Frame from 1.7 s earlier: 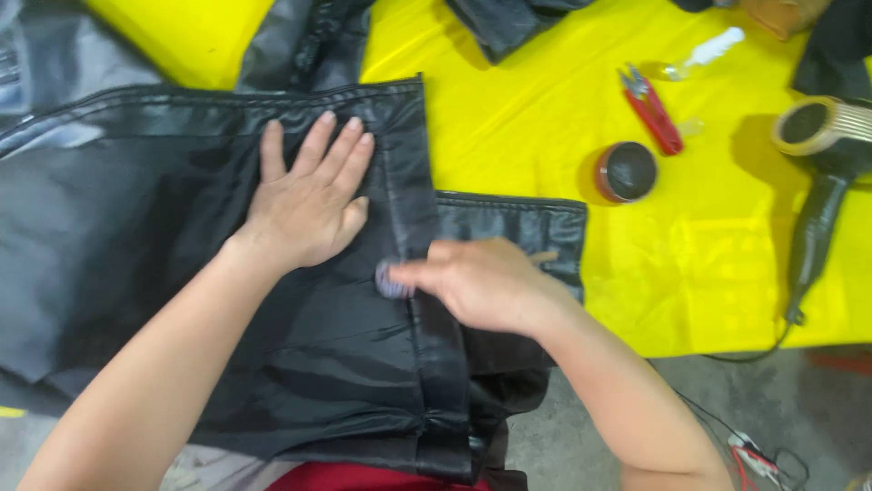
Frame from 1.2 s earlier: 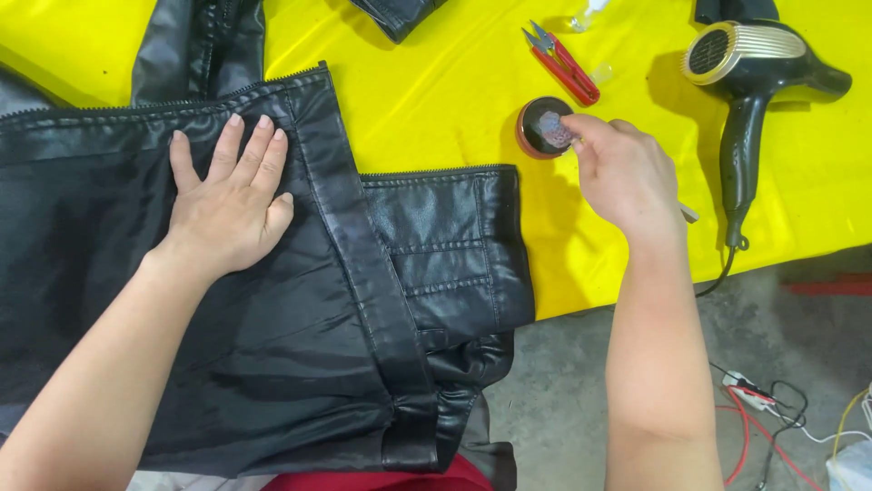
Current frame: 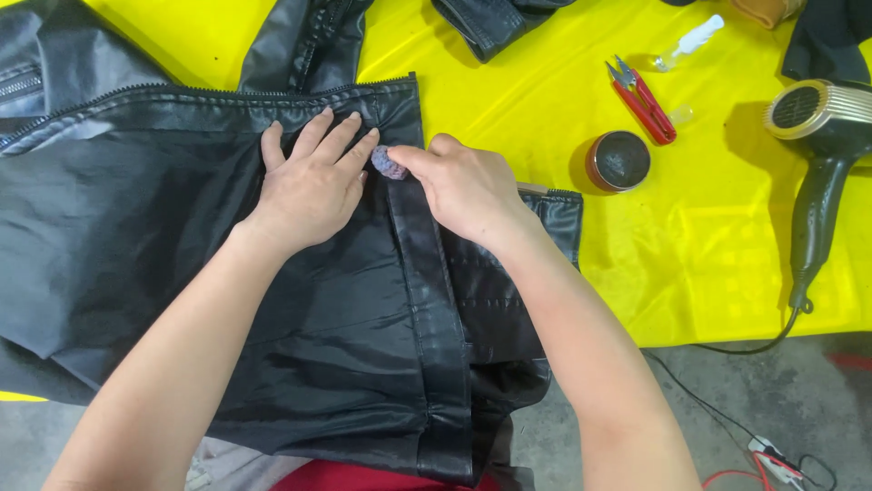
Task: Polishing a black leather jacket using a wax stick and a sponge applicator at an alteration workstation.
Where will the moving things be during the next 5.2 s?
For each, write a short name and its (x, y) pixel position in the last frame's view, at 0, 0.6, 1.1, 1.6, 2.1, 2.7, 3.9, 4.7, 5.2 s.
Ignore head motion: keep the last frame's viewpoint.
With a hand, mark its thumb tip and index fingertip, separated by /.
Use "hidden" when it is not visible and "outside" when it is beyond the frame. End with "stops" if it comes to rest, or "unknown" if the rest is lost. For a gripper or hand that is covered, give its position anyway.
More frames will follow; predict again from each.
black leather jacket: (266, 293) (266, 293) (266, 293) (266, 293) (253, 288) (247, 280) (270, 296) stops
sponge applicator with wooden handle: (391, 164) (396, 184) (438, 289) (429, 314) (431, 307) (381, 338) (390, 219) (630, 155) (464, 164)
left hand: (356, 176)/(374, 140) (358, 175)/(375, 137) (358, 173)/(372, 135) (397, 284)/(389, 227) (386, 285)/(370, 224) (201, 297)/(137, 237) (370, 181)/(379, 132) (366, 177)/(373, 133) (380, 162)/(386, 125)
right hand: (417, 175)/(387, 164) (426, 198)/(390, 184) (472, 290)/(432, 277) (443, 307)/(429, 264) (451, 295)/(426, 261) (404, 333)/(376, 294) (415, 216)/(392, 162) (653, 175)/(643, 151) (498, 187)/(476, 154)

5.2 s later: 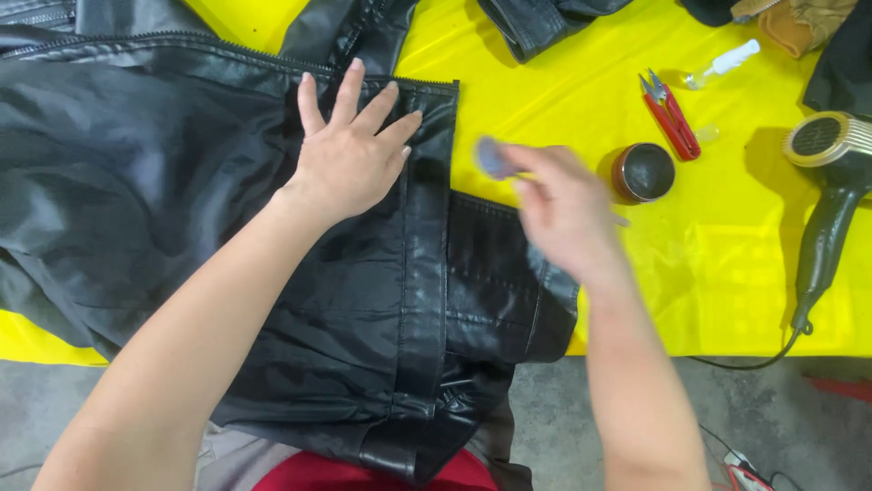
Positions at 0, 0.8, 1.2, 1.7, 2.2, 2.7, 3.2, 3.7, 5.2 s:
black leather jacket: (293, 273) (296, 275) (296, 275) (296, 275) (296, 275) (296, 275) (305, 266) (319, 262) (326, 254)
sponge applicator with wooden handle: (496, 160) (408, 217) (395, 279) (417, 227) (411, 210) (410, 211) (449, 124) (434, 146) (658, 175)
left hand: (410, 150)/(420, 114) (395, 152)/(413, 113) (396, 151)/(413, 112) (395, 151)/(413, 110) (400, 148)/(419, 106) (397, 147)/(418, 105) (426, 82)/(427, 78) (442, 86)/(427, 85) (440, 82)/(421, 80)
right hand: (527, 186)/(510, 151) (444, 221)/(404, 209) (434, 274)/(393, 263) (451, 242)/(414, 227) (446, 221)/(409, 210) (447, 215)/(408, 204) (477, 134)/(453, 120) (460, 153)/(433, 148) (688, 199)/(676, 172)

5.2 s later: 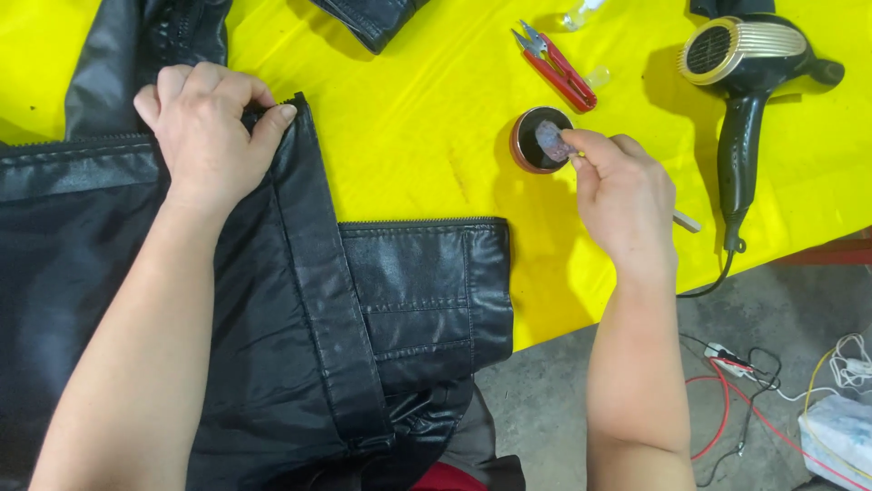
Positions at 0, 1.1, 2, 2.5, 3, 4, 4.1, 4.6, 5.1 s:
sponge applicator with wooden handle: (553, 142) (241, 146) (250, 129) (283, 194) (280, 180) (546, 141) (540, 141) (273, 184) (271, 221)
left hand: (287, 102)/(264, 105) (262, 99)/(258, 102) (263, 95)/(258, 101) (262, 95)/(256, 105) (264, 97)/(256, 104) (266, 97)/(250, 96) (270, 101)/(253, 98) (289, 112)/(265, 108) (294, 114)/(262, 106)
right hand: (589, 161)/(570, 135) (311, 150)/(273, 135) (321, 136)/(290, 129) (345, 182)/(306, 183) (349, 178)/(310, 181) (588, 156)/(567, 129) (583, 158)/(562, 128) (343, 191)/(314, 167) (339, 224)/(306, 216)

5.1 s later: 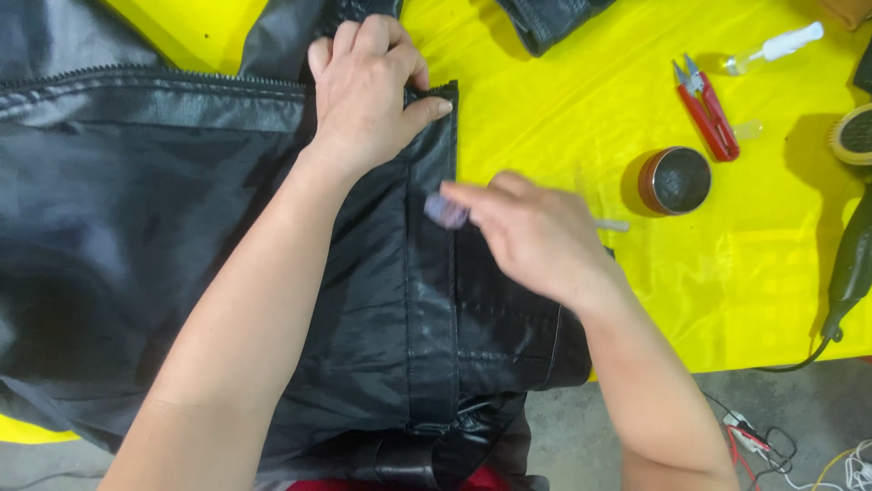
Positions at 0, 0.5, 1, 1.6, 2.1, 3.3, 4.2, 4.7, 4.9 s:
sponge applicator with wooden handle: (446, 210) (453, 255) (437, 282) (577, 250) stops
small clear spray bottle with white top: (774, 48) (774, 48) (774, 48) (774, 48) (775, 47) (530, 234) (480, 183) (463, 154) (459, 182)
left hand: (443, 98)/(417, 84) (445, 97)/(418, 86) (445, 105)/(419, 81) (440, 121)/(431, 53) (381, 346)/(397, 312) (415, 230)/(418, 196) (414, 178)/(420, 148) (406, 180)/(415, 151) (406, 182)/(415, 152)
right hand: (471, 220)/(437, 203) (483, 259)/(450, 243) (462, 274)/(425, 258) (606, 223)/(610, 201) (753, 45)/outside (531, 244)/(532, 202) (457, 191)/(459, 150) (441, 156)/(439, 124) (438, 188)/(434, 156)

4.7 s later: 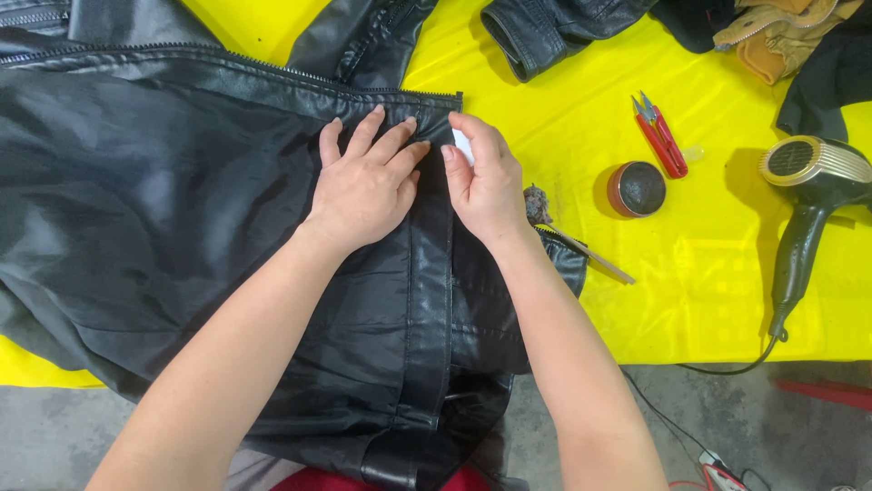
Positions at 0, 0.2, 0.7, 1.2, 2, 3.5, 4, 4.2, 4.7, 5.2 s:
small clear spray bottle with white top: (465, 149) (460, 172) (458, 222) (458, 258) (460, 281) (499, 132) (484, 125) (469, 136) (475, 134) (464, 157)
left hand: (414, 172)/(422, 149) (413, 174)/(423, 150) (415, 171)/(427, 146) (415, 170)/(427, 147) (422, 164)/(432, 138) (420, 148)/(425, 124) (418, 141)/(428, 112) (417, 143)/(428, 111) (414, 145)/(427, 112) (424, 135)/(430, 101)
right hand: (447, 148)/(448, 120) (443, 174)/(442, 146) (443, 227)/(439, 201) (441, 263)/(435, 240) (442, 285)/(443, 261) (495, 135)/(490, 106) (470, 122)/(469, 96) (455, 135)/(450, 114) (460, 128)/(459, 106) (449, 158)/(452, 139)

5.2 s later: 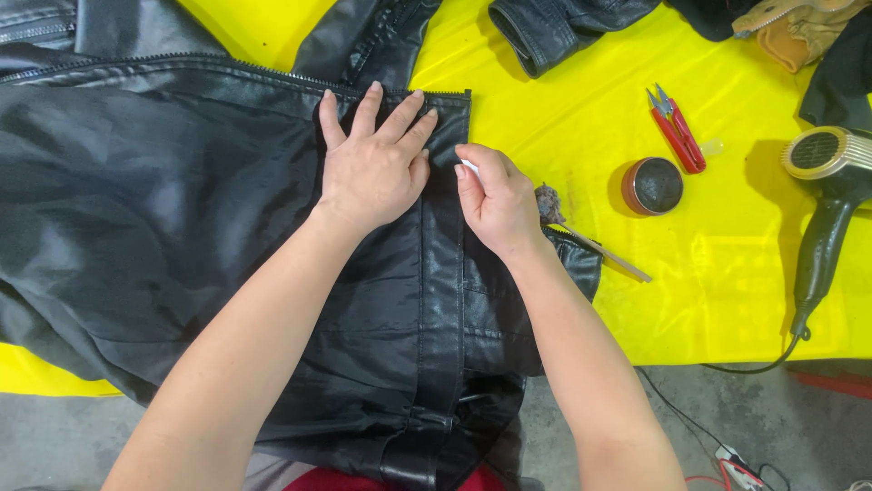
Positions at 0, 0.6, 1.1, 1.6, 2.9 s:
small clear spray bottle with white top: (470, 168) (472, 164) (472, 164) (468, 209) hidden
right hand: (455, 170)/(457, 150) (456, 168)/(459, 150) (459, 169)/(460, 152) (459, 213)/(457, 193) (459, 271)/(452, 254)

